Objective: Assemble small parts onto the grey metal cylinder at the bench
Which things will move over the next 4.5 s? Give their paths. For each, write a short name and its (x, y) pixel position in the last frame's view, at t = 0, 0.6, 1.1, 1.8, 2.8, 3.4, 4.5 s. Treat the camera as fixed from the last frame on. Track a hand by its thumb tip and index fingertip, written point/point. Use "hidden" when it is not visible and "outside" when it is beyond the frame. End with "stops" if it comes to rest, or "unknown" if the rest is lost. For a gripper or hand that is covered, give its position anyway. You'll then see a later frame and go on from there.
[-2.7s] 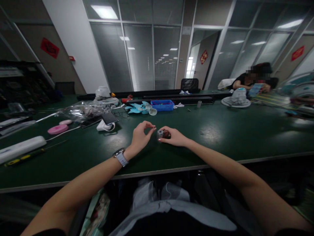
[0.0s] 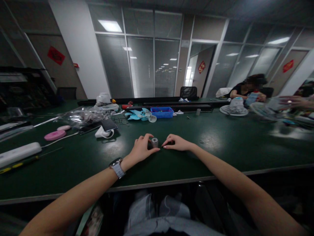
left hand: (158, 150)/(154, 138) (159, 152)/(156, 138) (160, 151)/(157, 139) (161, 150)/(157, 141) (161, 151)/(156, 143) (158, 153)/(156, 142) (160, 153)/(157, 145)
right hand: (165, 149)/(162, 146) (160, 138)/(158, 137) (157, 139)/(155, 139) (156, 141)/(153, 139) (156, 140)/(153, 140) (164, 147)/(162, 147) (158, 137)/(159, 135)

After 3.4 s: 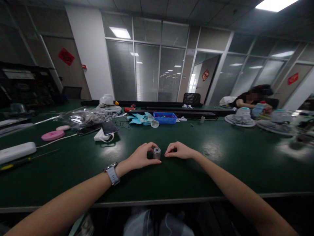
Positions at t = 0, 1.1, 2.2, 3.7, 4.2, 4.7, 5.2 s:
left hand: (160, 164)/(159, 150) (162, 164)/(159, 154) (163, 164)/(161, 153) (158, 159)/(155, 152) (162, 163)/(158, 156) (162, 165)/(163, 152) (163, 165)/(161, 158)
right hand: (167, 157)/(165, 156) (162, 146)/(163, 143) (159, 152)/(159, 150) (169, 162)/(170, 156) (164, 149)/(169, 146) (160, 153)/(163, 153) (159, 153)/(162, 152)

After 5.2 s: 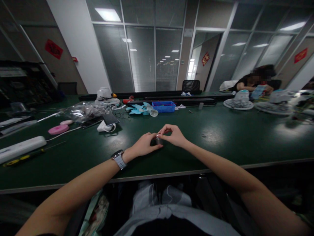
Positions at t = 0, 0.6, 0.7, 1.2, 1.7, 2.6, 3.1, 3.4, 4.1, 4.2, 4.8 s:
small metal pin: hidden hidden hidden hidden hidden hidden hidden (162, 143) (161, 132) (160, 130) (159, 135)
left hand: (163, 146)/(160, 141) (163, 145)/(159, 139) (161, 144)/(157, 138) (161, 143)/(157, 138) (164, 148)/(163, 140) (164, 147)/(161, 138) (162, 145)/(159, 139) (159, 143)/(157, 135) (161, 144)/(159, 137) stops
right hand: (158, 136)/(161, 135) (162, 132)/(165, 128) (165, 131)/(168, 127) (168, 145)/(167, 140) (159, 138)/(162, 136) (160, 139)/(164, 135) (161, 134)/(166, 130) (164, 145)/(165, 139) (162, 135)/(164, 132) (161, 133)/(165, 131) (161, 135)/(163, 136)

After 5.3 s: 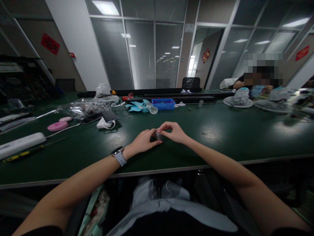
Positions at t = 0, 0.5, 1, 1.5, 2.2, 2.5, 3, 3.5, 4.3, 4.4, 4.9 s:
right hand: (159, 132)/(159, 131) (160, 129)/(162, 128) (166, 139)/(170, 135) (163, 135)/(168, 132) (158, 131)/(165, 133) (159, 130)/(165, 134) (158, 131)/(164, 134) (158, 131)/(165, 133) (168, 140)/(171, 135) (169, 140)/(171, 135) (166, 139)/(168, 135)

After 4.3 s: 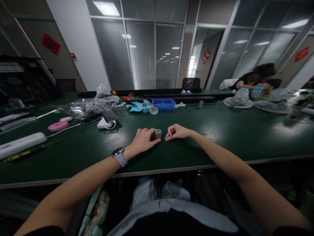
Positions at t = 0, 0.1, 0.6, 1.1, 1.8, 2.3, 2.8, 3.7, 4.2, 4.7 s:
right hand: (168, 140)/(172, 135) (169, 141)/(172, 135) (166, 140)/(169, 135) (158, 131)/(164, 130) (157, 130)/(162, 132) (160, 131)/(163, 134) (163, 126)/(169, 130) (168, 142)/(169, 137) (164, 127)/(170, 128) (161, 132)/(166, 135)

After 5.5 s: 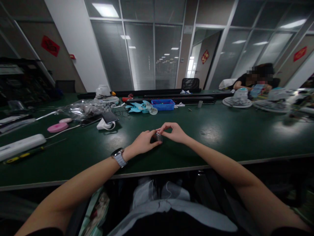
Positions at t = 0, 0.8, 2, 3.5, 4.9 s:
right hand: (160, 133)/(160, 133) (161, 129)/(163, 128) (163, 128)/(164, 127) (160, 133)/(161, 134) (159, 133)/(162, 133)

